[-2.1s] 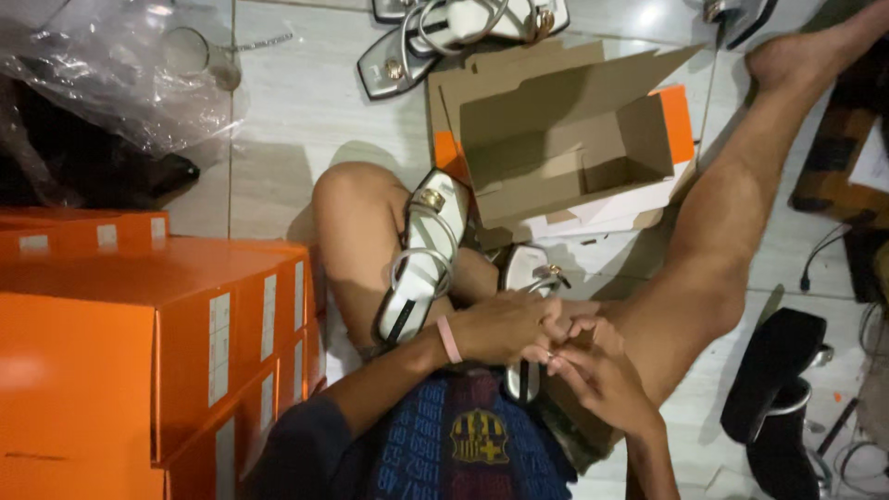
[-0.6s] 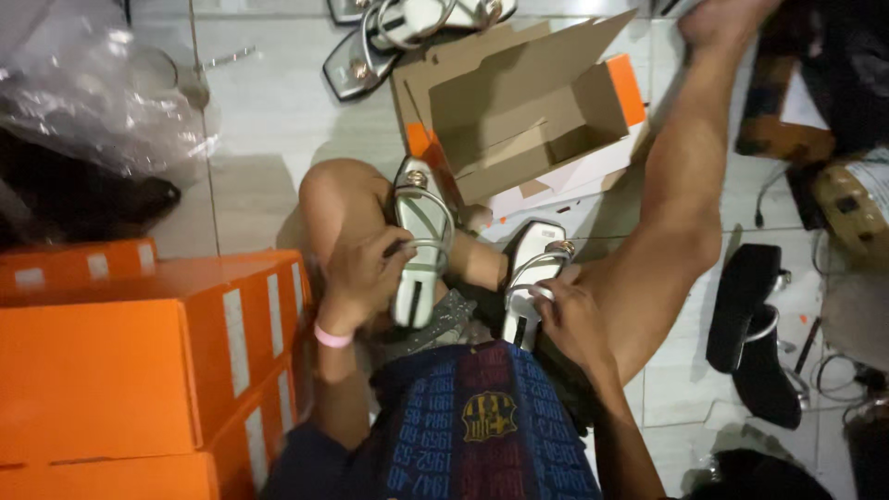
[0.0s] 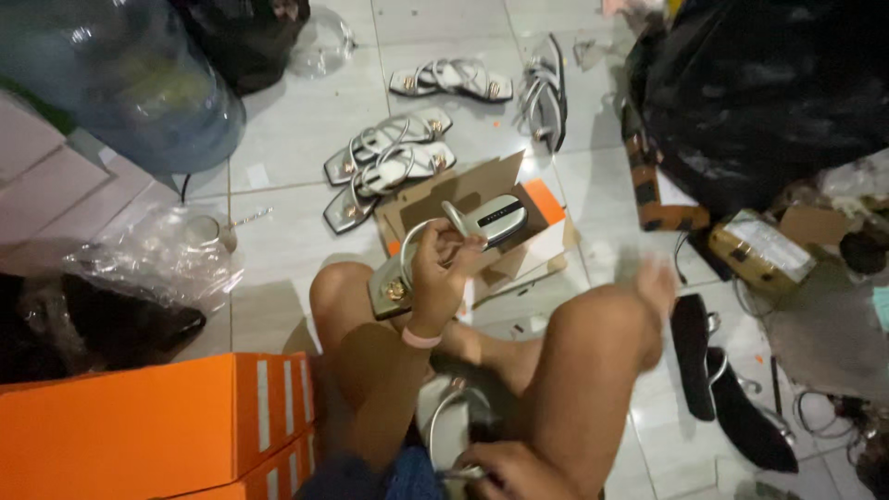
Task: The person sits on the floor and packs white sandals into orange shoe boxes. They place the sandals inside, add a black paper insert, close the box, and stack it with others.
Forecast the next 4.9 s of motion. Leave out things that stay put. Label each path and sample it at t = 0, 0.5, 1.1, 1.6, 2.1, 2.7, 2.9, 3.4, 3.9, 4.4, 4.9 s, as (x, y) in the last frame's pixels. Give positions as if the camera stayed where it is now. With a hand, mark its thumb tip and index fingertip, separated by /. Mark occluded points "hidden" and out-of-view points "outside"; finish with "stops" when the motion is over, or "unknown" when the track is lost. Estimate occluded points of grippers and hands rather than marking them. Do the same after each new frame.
white strappy sandal: (447, 253) (492, 229) (475, 243) (461, 254) (461, 254) (461, 254) (461, 254) (461, 254) (461, 254) hidden hidden
white strappy sandal: (453, 433) (506, 426) (518, 387) (528, 325) (496, 271) (492, 275) (491, 279) (497, 275) (505, 312) (480, 229) (470, 236)
left hand: (473, 239)/(464, 225) (513, 257)/(495, 232) (457, 282)/(462, 263) (483, 279)/(485, 268) (456, 305)/(478, 307) (456, 316)/(474, 309) (456, 319)/(474, 313) (462, 327)/(478, 316) (469, 346)/(479, 324) (465, 267)/(453, 227) (443, 263)/(436, 226)
right hand: (479, 475)/(464, 464) (531, 433)/(522, 421) (542, 375)/(528, 361) (568, 364)/(544, 333) (530, 335)/(517, 295) (530, 311)/(523, 303) (527, 308)/(519, 300) (540, 303)/(536, 293) (555, 264)/(539, 257) (493, 217)/(495, 191) (522, 227)/(505, 200)

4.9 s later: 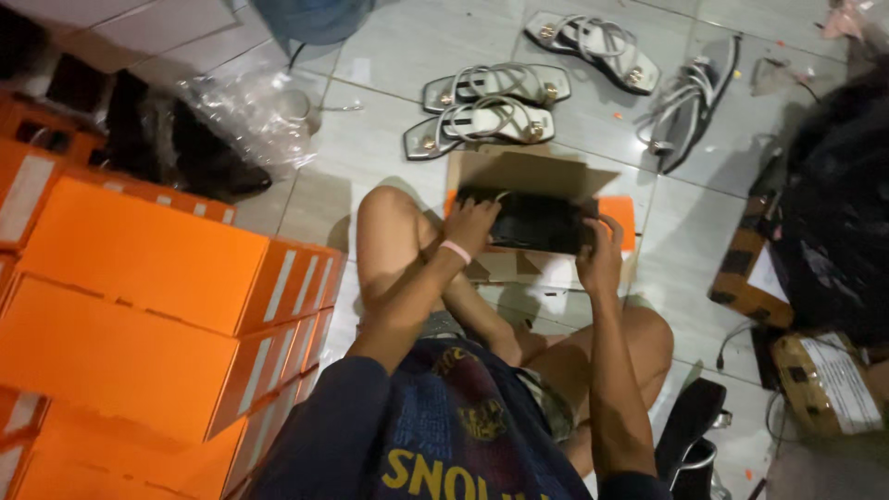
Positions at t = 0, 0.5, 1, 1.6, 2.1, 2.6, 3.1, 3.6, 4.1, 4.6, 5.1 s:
orange shoe box: (531, 215) (526, 233) (527, 231) (527, 229) (527, 228) (523, 227) (526, 231) (526, 229) (526, 229) (526, 228) (508, 219)
left hand: (495, 233)/(505, 195) (462, 219)/(469, 180) (484, 246)/(468, 217) (488, 238)/(474, 217) (488, 237)/(472, 219) (486, 232)/(476, 209) (484, 251)/(499, 224) (487, 243)/(507, 232) (505, 265)/(504, 260) (515, 255)/(516, 236) (519, 260)/(529, 239)
right hand: (587, 237)/(585, 204) (577, 276)/(595, 222) (549, 263)/(580, 217) (517, 260)/(519, 242) (508, 261)/(507, 252) (513, 164)/(524, 111) (534, 271)/(523, 235) (537, 275)/(523, 240) (511, 270)/(518, 259) (517, 254)/(527, 238) (509, 252)/(517, 214)

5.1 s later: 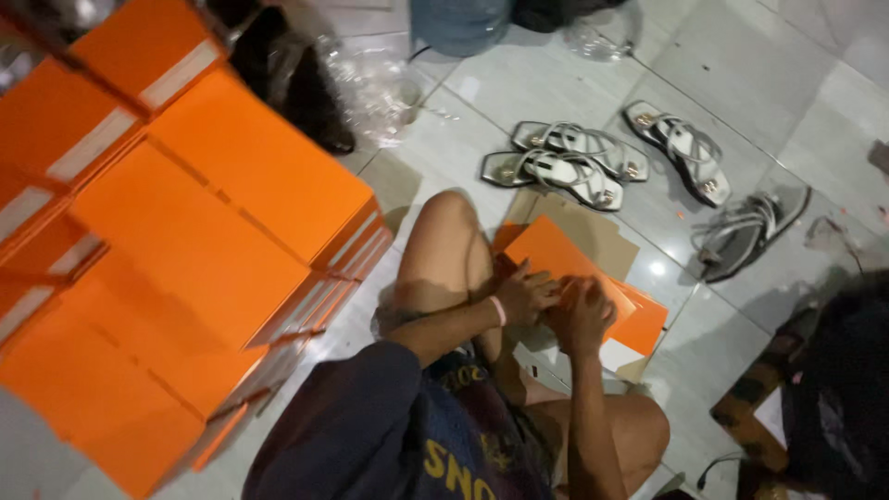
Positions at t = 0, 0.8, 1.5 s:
orange shoe box: (558, 269) (254, 252) (127, 321)
left hand: (556, 310)/(573, 294) (244, 326)/(134, 275) (21, 346)/outside
right hand: (547, 299)/(569, 268) (452, 346)/(455, 261) (545, 283)/(539, 268)

